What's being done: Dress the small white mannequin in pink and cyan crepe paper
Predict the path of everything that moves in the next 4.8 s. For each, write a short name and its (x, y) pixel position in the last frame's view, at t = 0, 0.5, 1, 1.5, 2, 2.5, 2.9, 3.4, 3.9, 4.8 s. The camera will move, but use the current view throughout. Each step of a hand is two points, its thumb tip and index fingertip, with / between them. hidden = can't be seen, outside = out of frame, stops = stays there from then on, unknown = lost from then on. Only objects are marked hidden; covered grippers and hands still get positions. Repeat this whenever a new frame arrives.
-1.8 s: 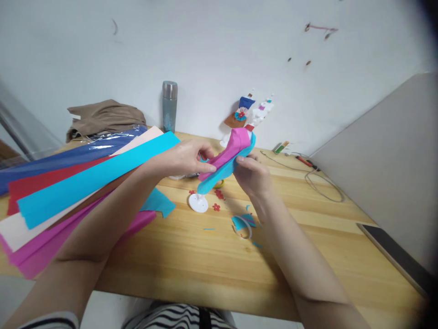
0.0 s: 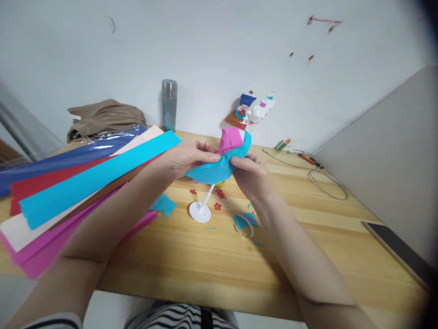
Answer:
cyan crepe paper piece: (219, 168) (230, 162) (226, 164) (223, 164) (223, 165) (224, 161) (225, 162) (228, 163) (232, 156) (229, 151)
left hand: (223, 161)/(213, 157) (223, 151)/(221, 158) (221, 154)/(217, 156) (219, 154)/(215, 159) (222, 154)/(215, 155) (222, 154)/(216, 152) (221, 155)/(214, 153) (222, 155)/(216, 152) (210, 153)/(211, 148) (231, 168)/(223, 160)
right hand: (226, 159)/(228, 159) (229, 154)/(233, 156) (230, 157)/(232, 156) (229, 157)/(230, 157) (228, 157)/(229, 158) (225, 156)/(226, 155) (225, 160)/(226, 159) (230, 157)/(223, 161) (218, 162)/(223, 170) (219, 167)/(220, 165)

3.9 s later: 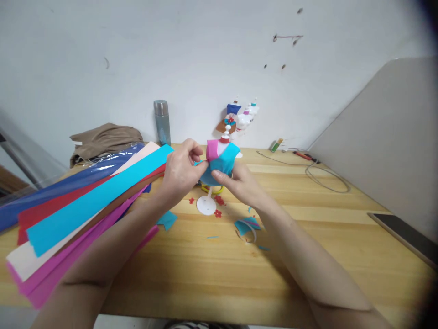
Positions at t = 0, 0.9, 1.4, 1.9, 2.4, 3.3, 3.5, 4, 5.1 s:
small white mannequin on a stand: (218, 168) (217, 169) (201, 166) (208, 169) (203, 167) (205, 166) (205, 165) (206, 167) (210, 168)
pink crepe paper piece: (213, 150) (217, 143) (211, 157) (214, 173) (214, 163) (217, 161) (215, 160) (215, 158) (218, 168)
cyan crepe paper piece: (222, 164) (219, 159) (201, 151) (208, 153) (201, 147) (203, 148) (203, 148) (204, 149) (206, 151)
left hand: (202, 163)/(202, 159) (223, 175)/(215, 169) (203, 160)/(198, 167) (209, 163)/(206, 167) (207, 154)/(201, 163) (205, 156)/(205, 164) (206, 157)/(204, 165) (207, 158)/(206, 165) (215, 162)/(210, 167)
right hand: (208, 171)/(216, 178) (212, 176)/(213, 173) (204, 179)/(203, 172) (216, 161)/(216, 147) (212, 171)/(218, 173) (208, 172)/(213, 164) (219, 168)/(214, 173) (214, 173)/(207, 178) (214, 163)/(219, 154)

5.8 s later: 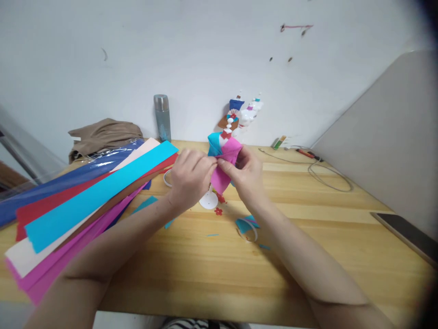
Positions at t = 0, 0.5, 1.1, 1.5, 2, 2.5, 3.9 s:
small white mannequin on a stand: (220, 163) (213, 162) (206, 160) (205, 160) (209, 163) (213, 165) (216, 163)
pink crepe paper piece: (225, 164) (214, 156) (205, 153) (204, 153) (209, 156) (213, 162) (217, 161)
cyan crepe paper piece: (215, 144) (229, 180) (226, 166) (225, 154) (230, 148) (232, 146) (234, 143)
left hand: (213, 160)/(213, 167) (213, 159)/(214, 158) (206, 158)/(207, 153) (205, 158)/(205, 152) (210, 162)/(212, 154) (206, 156)/(214, 161) (214, 162)/(220, 163)
right hand: (217, 159)/(223, 158) (212, 162)/(217, 152) (223, 157)/(229, 159) (231, 153)/(229, 149) (211, 162)/(220, 161) (221, 161)/(221, 162) (218, 162)/(227, 161)

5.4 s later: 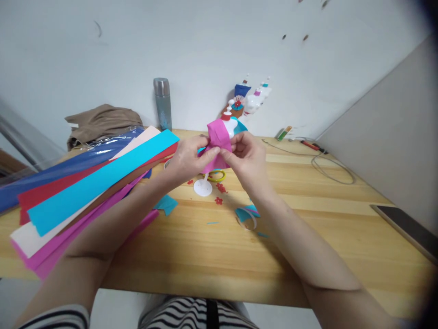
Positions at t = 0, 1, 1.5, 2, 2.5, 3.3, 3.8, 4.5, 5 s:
cyan crepe paper piece: (239, 128) (239, 141) (242, 157) (231, 138) (231, 152) (226, 164) (226, 169) (226, 168) (216, 175)
left hand: (216, 149)/(214, 156) (212, 148)/(213, 150) (210, 149)/(213, 149) (213, 148)/(209, 153) (213, 148)/(208, 154) (214, 148)/(206, 156) (213, 148)/(202, 156) (212, 150)/(203, 157) (223, 151)/(214, 157)
right hand: (218, 150)/(230, 148) (235, 141)/(243, 119) (241, 142)/(240, 148) (229, 147)/(227, 154) (230, 152)/(229, 157) (219, 157)/(222, 162) (215, 158)/(222, 161) (218, 157)/(223, 162) (210, 166)/(215, 166)

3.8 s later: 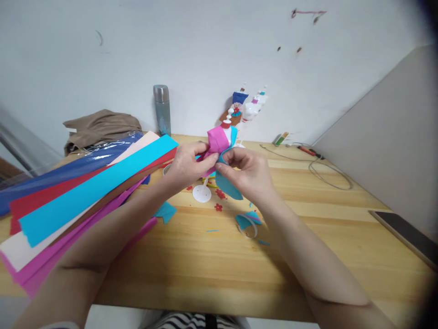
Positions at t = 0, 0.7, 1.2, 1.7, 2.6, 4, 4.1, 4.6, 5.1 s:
small white mannequin on a stand: (216, 155) (216, 155) (217, 155) (215, 155) (225, 158) (216, 159) (212, 157) (207, 156) (215, 170)
pink crepe paper piece: (216, 145) (217, 145) (219, 144) (216, 142) (226, 147) (214, 139) (209, 137) (200, 128) (213, 140)
cyan crepe paper piece: (227, 175) (226, 175) (216, 182) (209, 178) (220, 170) (217, 159) (214, 156) (206, 154) (211, 169)
left hand: (213, 155)/(203, 163) (212, 156)/(203, 164) (223, 158)/(214, 163) (218, 155)/(209, 163) (225, 163)/(227, 158) (218, 156)/(218, 152) (215, 154)/(215, 151) (210, 144)/(208, 147) (223, 159)/(216, 162)
right hand: (216, 165)/(222, 168) (219, 164)/(223, 169) (210, 173)/(215, 172) (196, 183)/(207, 170) (243, 151)/(239, 161) (244, 141)/(243, 134) (231, 148)/(231, 134) (222, 151)/(220, 146) (213, 158)/(212, 155)

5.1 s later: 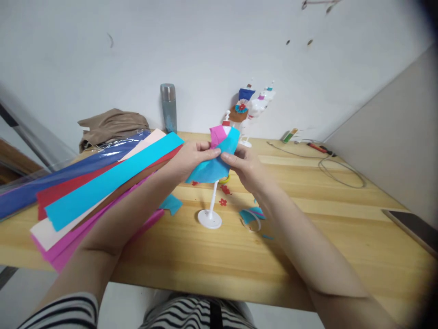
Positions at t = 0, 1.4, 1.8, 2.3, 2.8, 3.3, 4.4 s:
small white mannequin on a stand: (220, 164) (231, 159) (231, 157) (229, 157) (229, 154) (254, 147) (253, 146)
pink crepe paper piece: (218, 136) (234, 134) (235, 134) (234, 134) (233, 133) (248, 149) (255, 140)
cyan crepe paper piece: (216, 164) (226, 162) (226, 162) (225, 163) (227, 161) (221, 181) (215, 156)
left hand: (228, 154)/(221, 157) (219, 165)/(206, 171) (213, 163)/(207, 168) (212, 163)/(208, 167) (211, 155)/(214, 157) (201, 134)/(204, 147) (227, 170)/(229, 154)
right hand: (218, 153)/(217, 151) (234, 146)/(236, 150) (234, 146)/(235, 150) (233, 147)/(232, 151) (231, 147)/(233, 152) (255, 156)/(247, 148) (247, 156)/(247, 144)

